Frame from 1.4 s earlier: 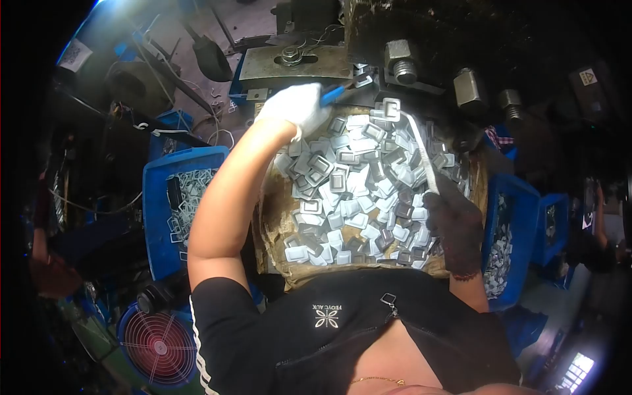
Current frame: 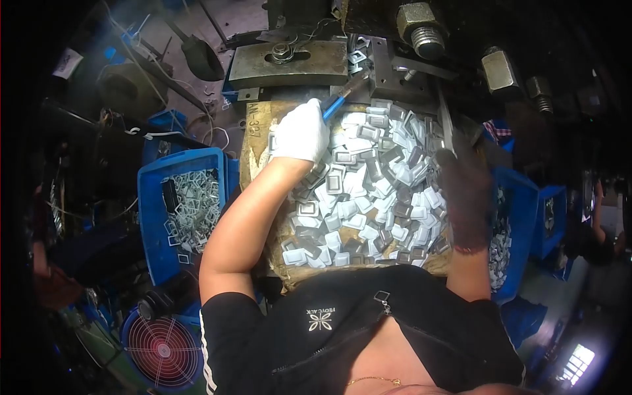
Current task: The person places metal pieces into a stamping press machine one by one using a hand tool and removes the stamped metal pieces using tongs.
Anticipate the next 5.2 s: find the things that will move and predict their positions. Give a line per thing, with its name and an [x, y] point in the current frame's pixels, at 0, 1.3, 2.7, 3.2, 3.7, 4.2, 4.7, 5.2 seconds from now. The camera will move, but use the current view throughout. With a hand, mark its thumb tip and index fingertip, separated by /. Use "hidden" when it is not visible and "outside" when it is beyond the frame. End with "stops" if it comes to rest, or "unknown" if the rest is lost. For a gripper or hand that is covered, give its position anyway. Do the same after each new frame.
blue-handled metal tool: [341, 100] [328, 94] [338, 159] [298, 79] [292, 94] [302, 99] [295, 100] [281, 95]
long metal tongs: [446, 128] [384, 171] [423, 121] [434, 150] [372, 174] [372, 191] [372, 193] [376, 197]
rectangular metal piece: hidden hidden hidden [309, 105] [319, 115] hidden hidden hidden
left hand: [330, 124]/[314, 114] [340, 133]/[336, 121] [320, 173]/[318, 150] [312, 110]/[302, 103] [323, 123]/[318, 121] [323, 129]/[312, 123] [321, 127]/[314, 126] [312, 116]/[311, 116]
right hand: [441, 154]/[447, 136] [397, 222]/[401, 196] [417, 148]/[428, 125] [432, 194]/[439, 173] [385, 218]/[388, 190] [379, 218]/[377, 192] [377, 224]/[375, 195] [379, 218]/[375, 190]

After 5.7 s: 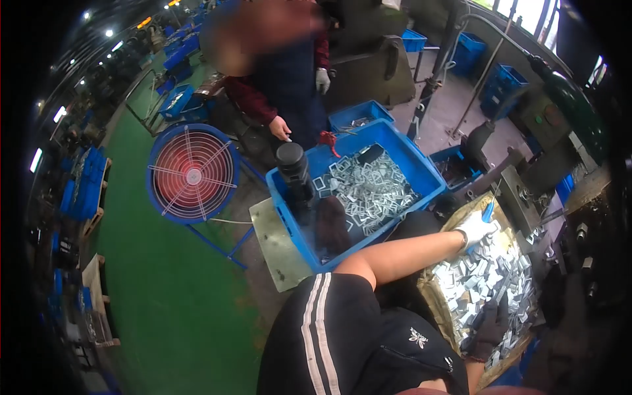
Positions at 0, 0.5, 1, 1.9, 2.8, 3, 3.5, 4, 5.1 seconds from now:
blue-handled metal tool: [490, 206] [478, 219] [474, 222] [544, 225] [525, 218] [524, 219] [526, 223] [528, 221] [526, 228]
long metal tongs: [500, 294] [502, 296] [499, 289] [523, 317] [509, 285] [512, 288] [506, 289] [502, 279] [502, 295]
left hand: [495, 229]/[494, 228] [484, 237]/[489, 221] [484, 240]/[480, 223] [535, 231]/[531, 222] [517, 238]/[514, 230] [515, 238]/[513, 228] [513, 237]/[511, 232] [511, 237]/[512, 233] [508, 241]/[508, 235]
right hand: [493, 301]/[503, 292] [493, 303]/[502, 291] [493, 303]/[502, 290] [509, 335]/[515, 328] [499, 309]/[505, 301] [502, 311]/[509, 301] [497, 306]/[503, 297] [494, 303]/[492, 296] [492, 304]/[490, 297]

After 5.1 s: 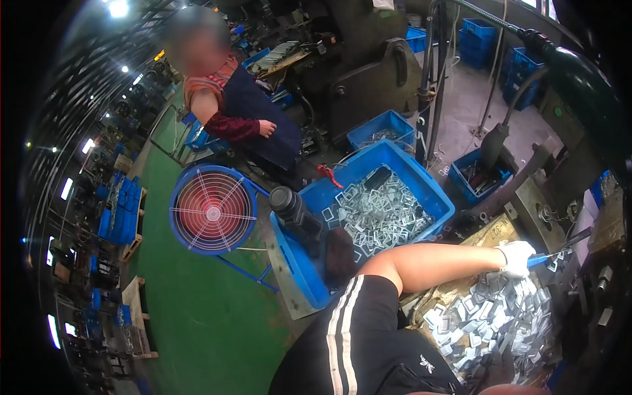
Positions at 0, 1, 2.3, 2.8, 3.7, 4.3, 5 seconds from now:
right hand: [490, 352]/[492, 342] [489, 366]/[499, 351] [477, 327]/[479, 318] [477, 324]/[480, 315] [478, 326]/[483, 316] [478, 329]/[485, 319] [479, 335]/[488, 323]

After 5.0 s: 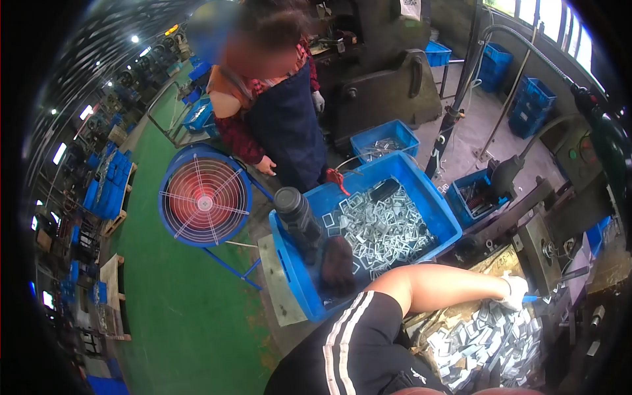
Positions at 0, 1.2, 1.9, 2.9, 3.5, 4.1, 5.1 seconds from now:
long metal tongs: hidden hidden [501, 350] [502, 349] [500, 358] [498, 366] [497, 367]
left hand: [514, 309]/[514, 301] [514, 311]/[512, 305] [514, 312]/[513, 302] [515, 306]/[518, 298] [522, 315]/[516, 306] [518, 322]/[521, 311] [529, 311]/[521, 307]
right hand: [476, 359]/[484, 348] [482, 371]/[490, 360] [492, 372]/[488, 370] [484, 370]/[485, 361] [486, 383]/[488, 373] [479, 389]/[490, 377] [478, 393]/[486, 380]

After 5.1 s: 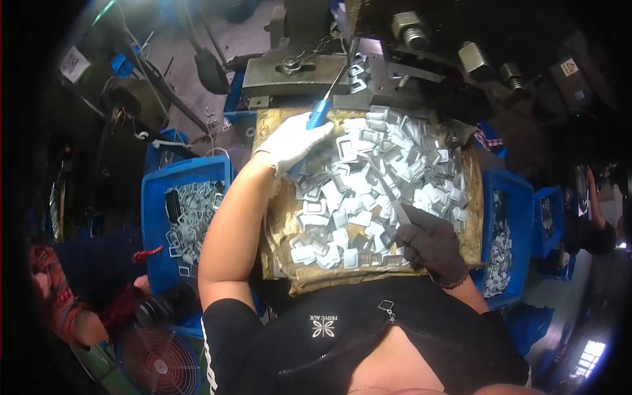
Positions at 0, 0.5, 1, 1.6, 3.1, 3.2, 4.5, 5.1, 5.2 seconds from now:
blue-handled metal tool: [324, 102] [362, 58] [344, 145] [342, 131] [333, 114] [341, 110] [315, 89] [320, 94] [319, 94]
long metal tongs: [389, 193] [449, 147] [419, 115] [419, 113] [373, 180] [381, 173] [440, 122] [382, 168] [381, 170]
rectangular metal piece: [346, 148] [429, 99] hidden hidden hidden hidden hidden hidden hidden
rectangular metal piece: hidden hidden hidden hidden [330, 151] [342, 144] hidden hidden hidden
rectangular metal piece: hidden hidden hidden hidden hidden hidden [325, 117] [337, 121] [337, 122]
left hand: [335, 128]/[329, 133] [362, 82]/[347, 81] [325, 163]/[319, 143] [324, 149]/[315, 138] [326, 146]/[330, 135] [334, 138]/[332, 128] [324, 120]/[316, 113] [340, 126]/[335, 123] [339, 127]/[335, 125]
right hand: [404, 233]/[399, 211] [451, 186]/[451, 169] [418, 143]/[418, 124] [423, 135]/[425, 124] [392, 216]/[390, 188] [402, 212]/[402, 186] [432, 148]/[439, 126] [391, 210]/[394, 186] [390, 212]/[392, 189]

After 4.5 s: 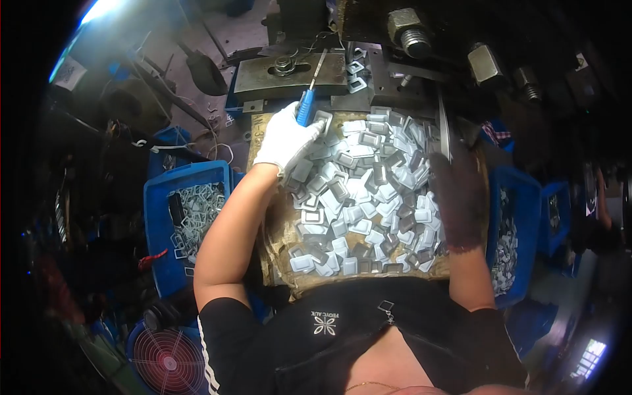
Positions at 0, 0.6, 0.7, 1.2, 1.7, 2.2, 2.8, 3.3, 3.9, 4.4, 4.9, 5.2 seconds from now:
blue-handled metal tool: [310, 92] [315, 98] [313, 98] [334, 116] [369, 73] [368, 75] [348, 133] [340, 135] [301, 94] [304, 100] [332, 93] [369, 76]
long metal tongs: [444, 128] [381, 178] [381, 180] [374, 183] [440, 157] [439, 126] [424, 122] [423, 115] [385, 172] [381, 174] [390, 184] [446, 149]
rectangular metal piece: [322, 121] [334, 127] [334, 128] [332, 142] [416, 104] hidden hidden hidden hidden hidden hidden hidden
rectangular metal piece: hidden hidden hidden hidden hidden hidden hidden hidden [326, 118] [329, 126] [344, 137] [422, 95]
left hand: [320, 125]/[313, 118] [337, 132]/[332, 128] [335, 134]/[332, 130] [326, 152]/[332, 131] [351, 88]/[336, 80] [344, 86]/[334, 85] [323, 143]/[325, 126] [322, 154]/[312, 141] [330, 123]/[322, 118] [331, 131]/[329, 124] [339, 127]/[330, 123] [352, 86]/[338, 77]
right hand: [436, 156]/[444, 132] [390, 223]/[395, 196] [389, 225]/[392, 199] [394, 228]/[397, 200] [440, 196]/[441, 173] [435, 153]/[442, 129] [420, 147]/[430, 128] [425, 143]/[428, 115] [393, 219]/[396, 189] [390, 222]/[395, 192] [405, 231]/[407, 206] [445, 185]/[448, 166]

